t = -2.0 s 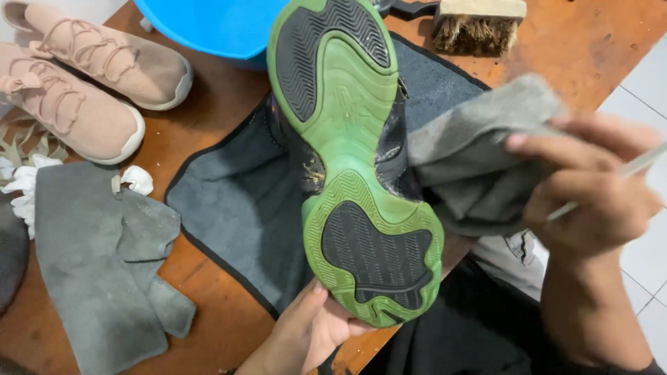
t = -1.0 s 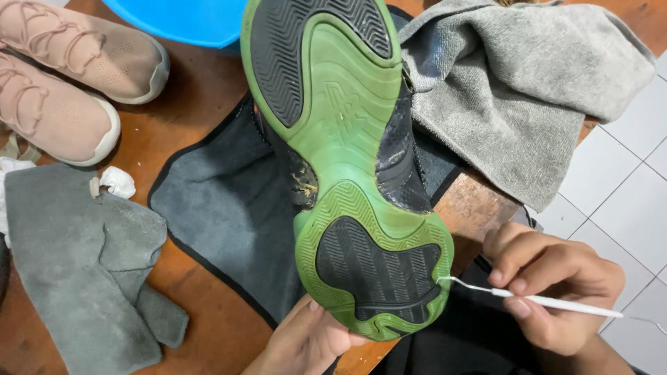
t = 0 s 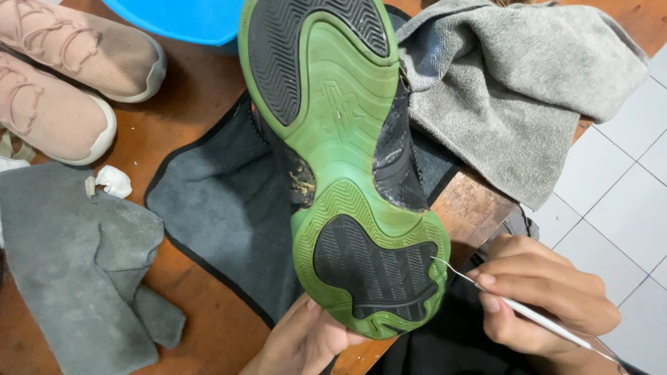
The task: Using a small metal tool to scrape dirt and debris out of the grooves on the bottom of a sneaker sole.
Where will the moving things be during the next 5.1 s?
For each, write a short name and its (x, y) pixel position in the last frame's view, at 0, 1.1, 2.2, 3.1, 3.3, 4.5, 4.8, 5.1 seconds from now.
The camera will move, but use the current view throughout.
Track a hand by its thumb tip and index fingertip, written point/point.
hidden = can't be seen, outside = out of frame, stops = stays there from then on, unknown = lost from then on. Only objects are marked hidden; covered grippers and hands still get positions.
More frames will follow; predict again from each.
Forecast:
white-handled metal pick: (538, 319) (564, 315) (616, 290) (558, 332) (557, 336) (575, 322) (571, 323) (589, 332)
right hand: (483, 292)/(482, 278) (519, 299)/(508, 280) (647, 335)/(626, 302) (559, 350)/(525, 325) (562, 352)/(523, 328) (521, 318)/(534, 298) (512, 317)/(544, 314) (536, 326)/(577, 326)

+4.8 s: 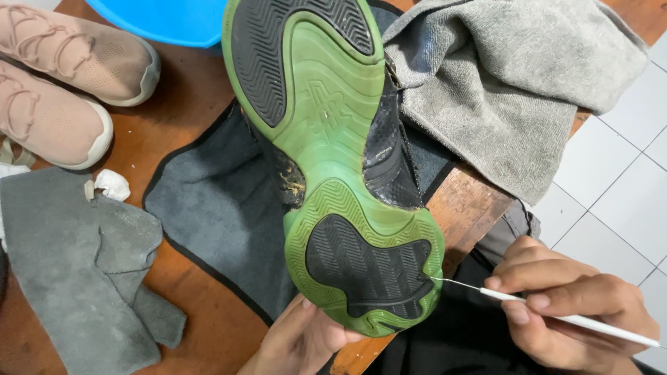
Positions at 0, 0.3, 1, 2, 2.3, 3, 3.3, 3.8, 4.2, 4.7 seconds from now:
black sneaker with green sole: (330, 162) (330, 163) (331, 162) (335, 160) (336, 161) (338, 161) (339, 158) (351, 140) (351, 137) (335, 169)
white-handled metal pick: (568, 318) (586, 326) (590, 344) (548, 351) (547, 344) (565, 346) (576, 336) (555, 307) (553, 285) (566, 308)
left hand: (316, 298)/(348, 259) (316, 296)/(348, 257) (317, 293)/(348, 254) (320, 292)/(350, 248) (320, 295)/(357, 256) (319, 290)/(363, 254) (317, 288)/(359, 246) (323, 250)/(364, 221) (323, 255)/(364, 229) (310, 285)/(346, 252)
right hand: (509, 313)/(541, 310) (534, 322)/(574, 321) (540, 330)/(583, 334) (503, 321)/(545, 352) (498, 320)/(565, 358) (516, 329)/(578, 362) (517, 316)/(579, 348) (501, 296)/(496, 277) (494, 266)/(495, 253) (506, 295)/(501, 274)

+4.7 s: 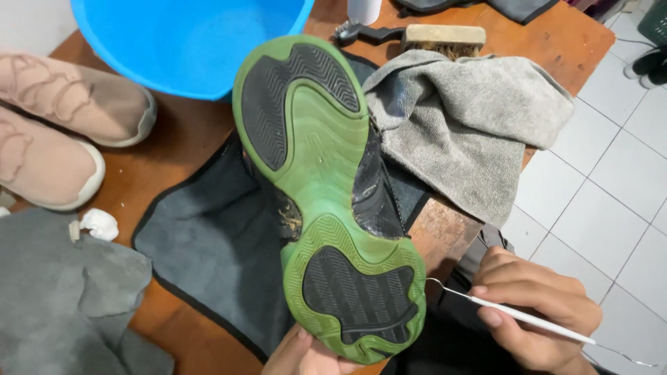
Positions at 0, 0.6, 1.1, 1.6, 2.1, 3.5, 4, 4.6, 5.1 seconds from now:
black sneaker with green sole: (323, 200) (328, 189) (328, 188) (332, 187) (333, 187) (333, 187) (336, 192) (350, 191) (351, 191)
white-handled metal pick: (532, 320) (507, 337) (504, 335) (493, 340) (492, 345) (522, 330) (483, 216) (449, 220) (446, 223)
left hand: (304, 313)/(335, 279) (314, 310)/(352, 275) (317, 308)/(357, 276) (319, 307)/(356, 276) (319, 307)/(356, 276) (318, 310)/(354, 277) (318, 317)/(352, 276) (318, 317)/(349, 277) (317, 318)/(346, 274)
right hand: (481, 311)/(476, 292) (452, 322)/(451, 306) (453, 319)/(453, 302) (446, 324)/(448, 306) (442, 328)/(445, 311) (474, 315)/(471, 298) (436, 228)/(435, 216) (402, 226)/(406, 218) (399, 226)/(404, 220)

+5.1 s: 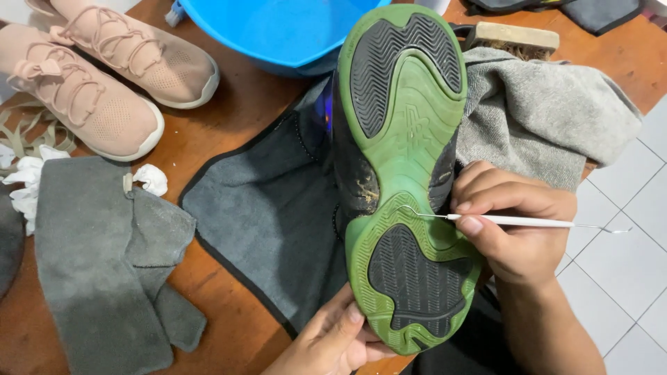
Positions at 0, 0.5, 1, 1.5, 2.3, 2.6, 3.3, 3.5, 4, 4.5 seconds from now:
white-handled metal pick: (511, 221) (507, 224) (504, 227) (507, 241) (513, 305) (494, 315) (484, 316) (484, 317) (488, 319) (488, 311)
right hand: (459, 218)/(463, 214) (458, 222)/(459, 218) (454, 226)/(458, 216) (449, 236)/(461, 224) (457, 271)/(475, 274) (438, 264)/(466, 281) (428, 266)/(453, 278) (428, 267)/(454, 279) (436, 267)/(460, 283) (432, 260)/(460, 278)

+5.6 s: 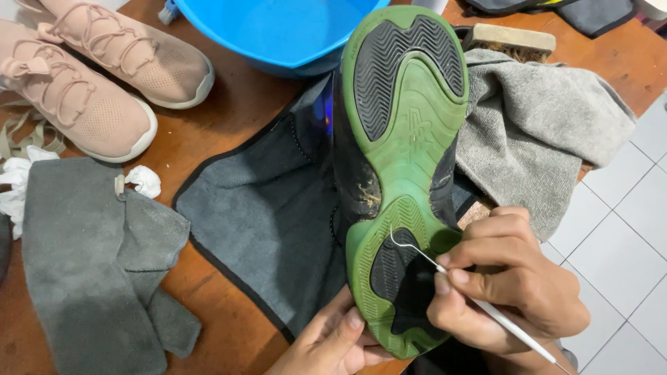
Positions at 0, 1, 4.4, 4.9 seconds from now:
left hand: (359, 313)/(392, 268) (360, 312)/(392, 267) (357, 304)/(380, 271) (354, 299)/(374, 265)

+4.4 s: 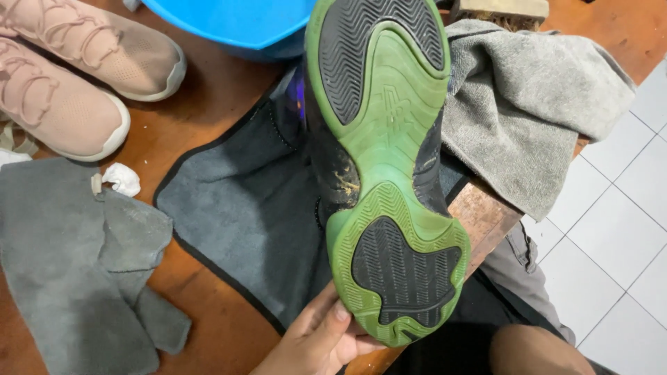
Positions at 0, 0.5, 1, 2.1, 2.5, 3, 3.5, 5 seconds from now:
white-handled metal pick: hidden hidden hidden (511, 297) (495, 322) (477, 334) (477, 327) (456, 337)

